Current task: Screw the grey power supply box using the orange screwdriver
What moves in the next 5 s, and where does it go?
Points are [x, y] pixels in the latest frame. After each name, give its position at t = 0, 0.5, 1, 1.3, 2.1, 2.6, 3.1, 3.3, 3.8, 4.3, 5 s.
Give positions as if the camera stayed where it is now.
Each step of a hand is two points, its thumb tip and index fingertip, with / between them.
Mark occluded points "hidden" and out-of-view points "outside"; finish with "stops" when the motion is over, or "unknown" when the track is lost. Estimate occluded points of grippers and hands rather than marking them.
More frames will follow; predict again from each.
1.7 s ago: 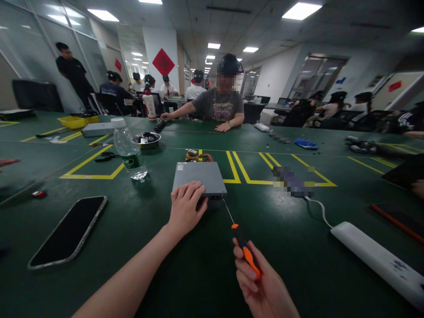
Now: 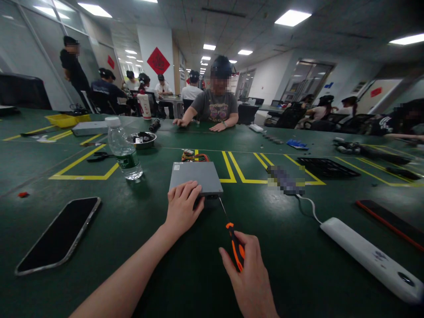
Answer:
orange and black screwdriver: [234, 238] [238, 235] [238, 232] [234, 236] [238, 233] [224, 236] [224, 235] [224, 234] [216, 238] [204, 242] [215, 239]
right hand: [224, 246]/[231, 234] [232, 243]/[236, 231] [238, 244]/[238, 230] [233, 252]/[235, 232] [238, 249]/[242, 238] [223, 251]/[228, 238] [225, 250]/[228, 238] [222, 249]/[226, 237] [218, 244]/[216, 242] [203, 234]/[194, 238] [211, 236]/[212, 244]

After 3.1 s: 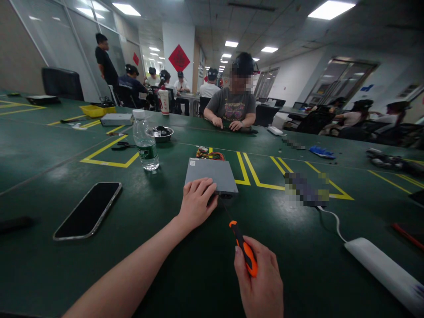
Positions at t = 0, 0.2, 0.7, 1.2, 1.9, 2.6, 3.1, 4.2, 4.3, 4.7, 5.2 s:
orange and black screwdriver: [238, 236] [238, 235] [229, 238] [217, 240] [229, 238] [227, 239] [230, 239] [223, 240] stops
right hand: [238, 251]/[242, 239] [235, 250]/[240, 238] [231, 244]/[228, 242] [217, 232]/[207, 234] [225, 234]/[225, 243] [227, 232]/[219, 235] [232, 246]/[234, 240] [223, 241]/[219, 240] [220, 241]/[216, 239] [225, 238]/[217, 239] [223, 238]/[221, 238]

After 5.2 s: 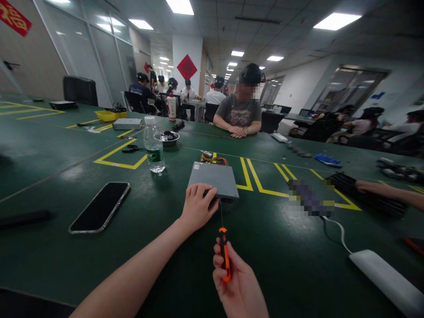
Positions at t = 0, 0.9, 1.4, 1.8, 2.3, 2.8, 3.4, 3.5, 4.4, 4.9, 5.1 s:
orange and black screwdriver: [223, 242] [223, 241] [243, 247] [239, 245] [240, 246] [237, 243] [238, 244] [239, 244] [238, 244] [244, 244] [242, 244]
right hand: [224, 240]/[222, 241] [227, 240]/[217, 237] [243, 244]/[233, 246] [242, 243]/[232, 243] [242, 242]/[233, 243] [240, 243]/[234, 242] [241, 242]/[234, 240] [239, 243]/[236, 241] [239, 244]/[231, 239] [245, 241]/[237, 241] [245, 241]/[238, 244]

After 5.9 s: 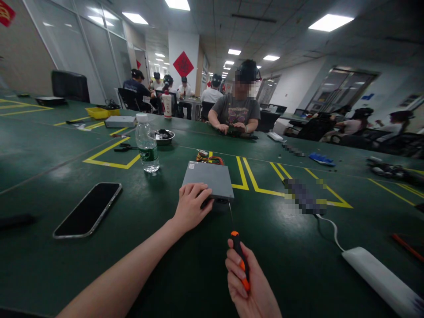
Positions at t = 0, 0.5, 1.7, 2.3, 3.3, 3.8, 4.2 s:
orange and black screwdriver: [237, 246] [237, 245] [240, 246] [240, 246] [227, 249] [225, 244] [223, 245]
right hand: [241, 242]/[232, 243] [239, 241]/[230, 239] [241, 243]/[239, 243] [243, 243]/[235, 238] [232, 247]/[222, 246] [228, 239]/[218, 239] [225, 241]/[219, 238]

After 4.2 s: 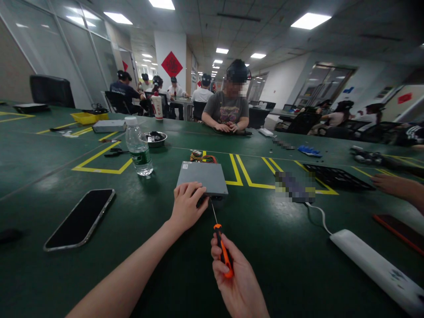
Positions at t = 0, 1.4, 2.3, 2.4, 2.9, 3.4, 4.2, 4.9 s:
right hand: [221, 236]/[216, 234] [220, 238]/[216, 236] [217, 241]/[208, 238] [216, 241]/[210, 239] [217, 239]/[212, 239] [220, 238]/[219, 238] [217, 239]/[207, 238] [216, 239]/[213, 238]

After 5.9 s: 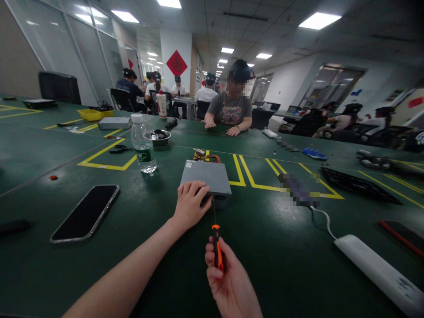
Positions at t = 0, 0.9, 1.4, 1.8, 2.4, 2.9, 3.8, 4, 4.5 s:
orange and black screwdriver: [216, 239] [216, 239] [220, 245] [233, 241] stops
right hand: [219, 237]/[213, 237] [219, 237]/[213, 236] [223, 242]/[213, 242] [236, 240]/[227, 238] [234, 241]/[233, 238] [235, 244]/[234, 240] [237, 241]/[234, 240] [238, 243]/[236, 241] [238, 244]/[237, 242]

